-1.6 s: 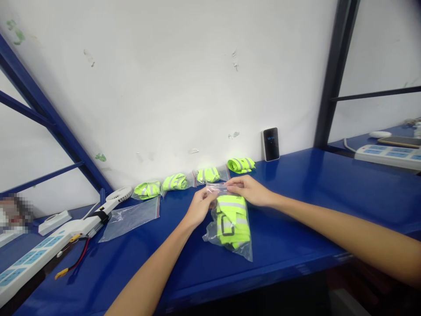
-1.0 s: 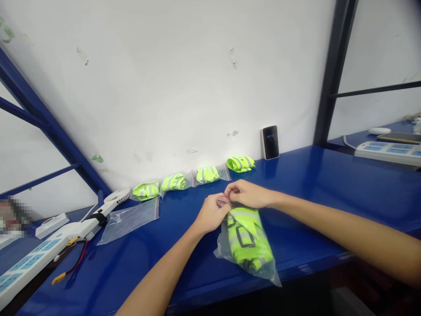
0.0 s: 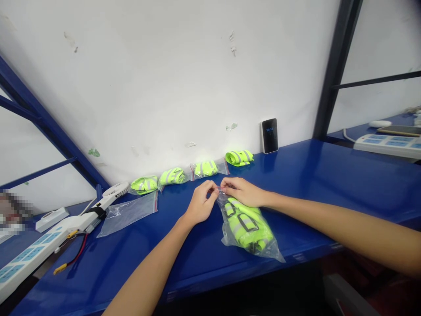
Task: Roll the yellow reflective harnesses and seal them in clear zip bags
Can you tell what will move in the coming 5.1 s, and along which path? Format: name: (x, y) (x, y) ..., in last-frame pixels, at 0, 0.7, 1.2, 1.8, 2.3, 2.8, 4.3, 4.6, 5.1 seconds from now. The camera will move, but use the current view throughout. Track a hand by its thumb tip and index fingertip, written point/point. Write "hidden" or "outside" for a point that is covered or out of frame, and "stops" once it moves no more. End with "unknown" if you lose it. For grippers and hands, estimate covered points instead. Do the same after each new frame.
clear zip bag with rolled yellow harness: (248, 226) (250, 228) (250, 228) (251, 229) (246, 226) (233, 220) (221, 210) (203, 193) (200, 184)
left hand: (218, 190)/(219, 195) (219, 190)/(220, 195) (218, 191)/(218, 197) (220, 191)/(219, 195) (218, 190)/(216, 193) (208, 183)/(207, 186) (236, 226)/(223, 194) (198, 214)/(201, 185) (190, 195)/(197, 171)
right hand: (224, 190)/(224, 194) (222, 192)/(223, 194) (223, 190)/(223, 193) (223, 191)/(224, 195) (223, 189)/(224, 193) (232, 182)/(236, 187) (227, 184)/(241, 189) (225, 186)/(228, 188) (244, 163)/(234, 152)

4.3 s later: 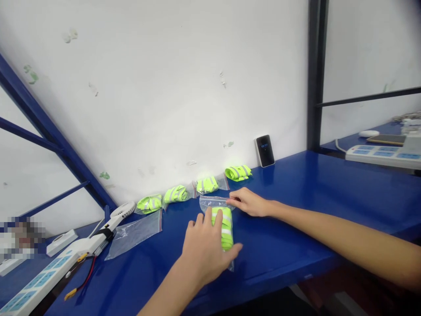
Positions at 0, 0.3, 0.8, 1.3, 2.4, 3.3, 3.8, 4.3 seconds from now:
clear zip bag with rolled yellow harness: (222, 228) (205, 212) (202, 203) (189, 186) (186, 188) stops
yellow reflective harness: (237, 173) (237, 173) (234, 174) (236, 179) (224, 217) (208, 222) (212, 219) (216, 228)
left hand: (236, 244)/(223, 213) (201, 233)/(203, 204) (193, 214)/(198, 190) (186, 196)/(187, 184) (223, 227)/(228, 209) (208, 218)/(202, 197) (209, 219)/(197, 188) (204, 207)/(207, 205)
right hand: (226, 203)/(240, 207) (224, 205)/(228, 206) (244, 179)/(233, 169) (245, 185)/(235, 174) (229, 226)/(220, 209) (215, 221)/(207, 198) (216, 205)/(214, 194) (219, 197)/(222, 217)

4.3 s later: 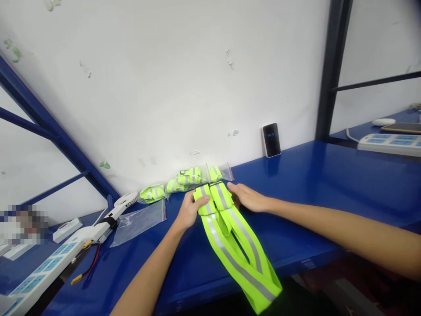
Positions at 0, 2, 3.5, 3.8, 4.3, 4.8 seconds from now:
left hand: (209, 196)/(212, 193) (210, 190)/(211, 181) (219, 197)/(221, 198) (217, 197)/(220, 197) (215, 199)/(220, 193) (215, 196)/(208, 182)
right hand: (226, 186)/(228, 205) (229, 178)/(226, 182) (222, 197)/(219, 195) (223, 195)/(217, 192) (228, 195)/(217, 191) (224, 194)/(223, 170)

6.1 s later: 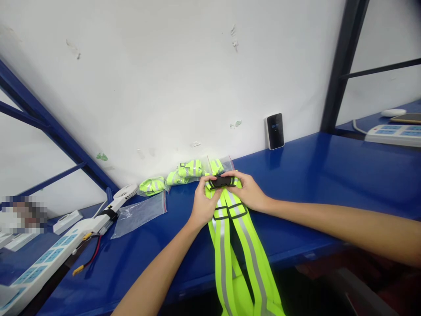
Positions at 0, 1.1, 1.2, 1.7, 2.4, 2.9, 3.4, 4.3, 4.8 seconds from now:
left hand: (220, 188)/(216, 180) (220, 186)/(203, 169) (219, 185)/(211, 172) (218, 188)/(215, 180) (216, 188)/(215, 176) (219, 188)/(217, 180) (214, 185)/(215, 176) (216, 188)/(207, 171) (214, 186)/(210, 172)
right hand: (227, 186)/(221, 177) (225, 183)/(230, 158) (224, 183)/(224, 166) (224, 186)/(222, 181) (223, 190)/(221, 180) (224, 189)/(222, 179) (226, 176)/(218, 176) (225, 186)/(220, 165) (223, 187)/(219, 176)

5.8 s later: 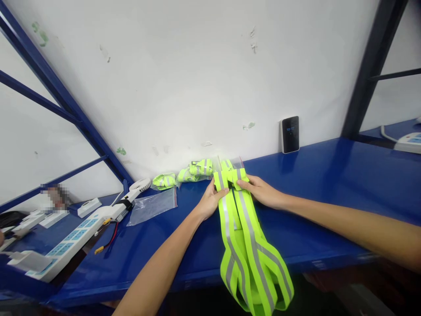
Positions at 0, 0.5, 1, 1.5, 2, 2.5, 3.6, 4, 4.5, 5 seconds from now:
right hand: (236, 182)/(229, 180) (233, 181)/(229, 181) (235, 186)/(232, 191) (237, 181)/(230, 185) (238, 184)/(227, 184) (235, 184)/(229, 174) (237, 192)/(229, 173) (234, 183)/(229, 176) (237, 188)/(233, 167) (233, 187)/(232, 177)

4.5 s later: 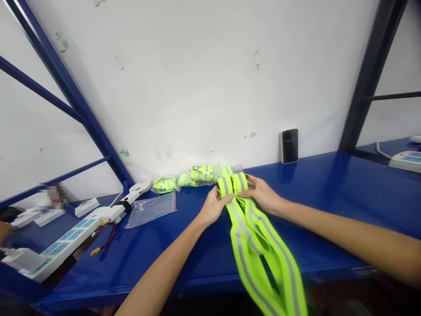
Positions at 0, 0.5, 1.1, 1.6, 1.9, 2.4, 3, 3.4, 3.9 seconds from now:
yellow reflective harness: (242, 207) (237, 207) (235, 212) (236, 208) (234, 210) (224, 200) (229, 203) (227, 202) (224, 201)
left hand: (234, 196)/(231, 185) (228, 193)/(225, 185) (225, 198)/(228, 189) (231, 196)/(217, 173) (233, 199)/(226, 184) (217, 182)/(213, 176) (225, 188)/(220, 180) (221, 186)/(214, 178) (219, 185)/(219, 180)
right hand: (238, 195)/(235, 175) (235, 194)/(234, 185) (236, 189)/(231, 183) (236, 196)/(235, 174) (234, 203)/(232, 180) (234, 194)/(227, 192) (232, 202)/(232, 203) (233, 195)/(229, 192) (234, 194)/(230, 199)

